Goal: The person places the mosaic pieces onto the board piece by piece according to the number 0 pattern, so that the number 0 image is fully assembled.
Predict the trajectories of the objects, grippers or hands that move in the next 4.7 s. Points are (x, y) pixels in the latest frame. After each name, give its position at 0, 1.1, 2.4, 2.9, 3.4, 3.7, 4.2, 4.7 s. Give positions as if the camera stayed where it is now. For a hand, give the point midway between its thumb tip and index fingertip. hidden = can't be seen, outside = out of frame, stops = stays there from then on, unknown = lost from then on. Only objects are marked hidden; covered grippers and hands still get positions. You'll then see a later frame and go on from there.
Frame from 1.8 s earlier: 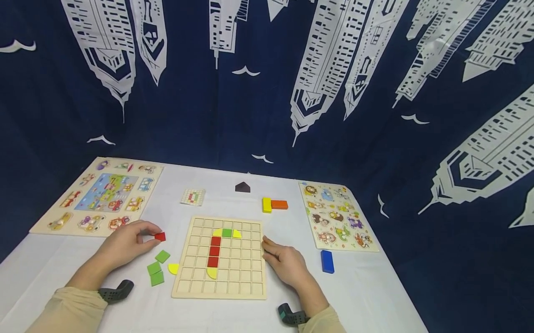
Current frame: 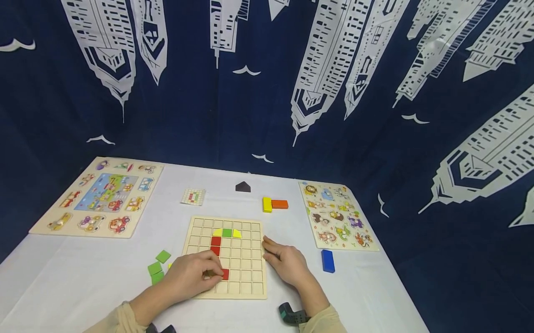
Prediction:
green square mosaic tile: (164, 256) (165, 247) (198, 237) (230, 244) (237, 243) stops
left hand: (228, 279) (171, 250) (202, 239) (236, 245) (242, 246) (237, 241) (171, 241) (156, 266)

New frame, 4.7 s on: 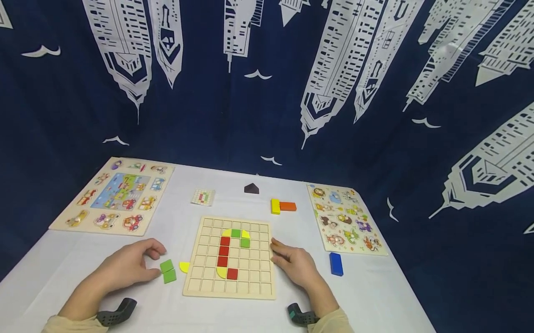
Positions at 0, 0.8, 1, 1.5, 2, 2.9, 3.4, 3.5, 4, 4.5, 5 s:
green square mosaic tile: (167, 266) (168, 262) (169, 261) (172, 257) (191, 256) (241, 252) stops
green square mosaic tile: (169, 276) (169, 276) (169, 276) (169, 276) (169, 276) (169, 276) (169, 276) (169, 276) (169, 276) (173, 274) (175, 265)
left hand: (169, 263) (174, 263) (175, 262) (176, 257) (196, 256) (247, 251) (249, 255) (249, 255) (195, 243) (180, 272) (181, 266)

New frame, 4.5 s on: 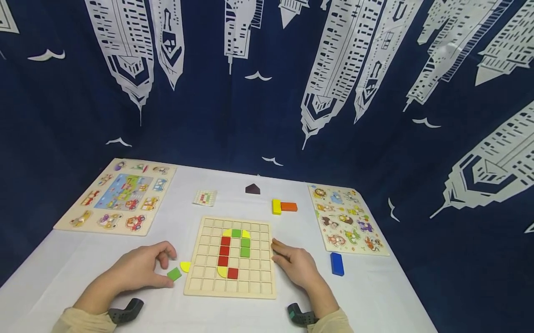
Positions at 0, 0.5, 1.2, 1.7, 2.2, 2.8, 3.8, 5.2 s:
green square mosaic tile: (174, 274) (177, 265) (174, 254) (191, 257) (232, 263) (246, 262) stops
left hand: (181, 272) (182, 266) (180, 256) (195, 258) (236, 266) (249, 265) (192, 244) (188, 258)

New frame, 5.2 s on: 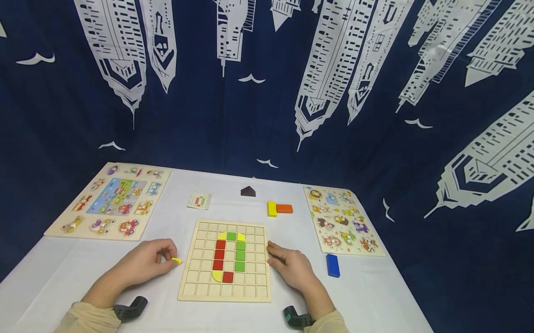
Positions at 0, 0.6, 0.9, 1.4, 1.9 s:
yellow quarter-circle mosaic tile: (177, 260) (183, 260) (204, 265) (242, 272) (243, 275)
left hand: (182, 262) (193, 255) (214, 260) (250, 269) (251, 274)

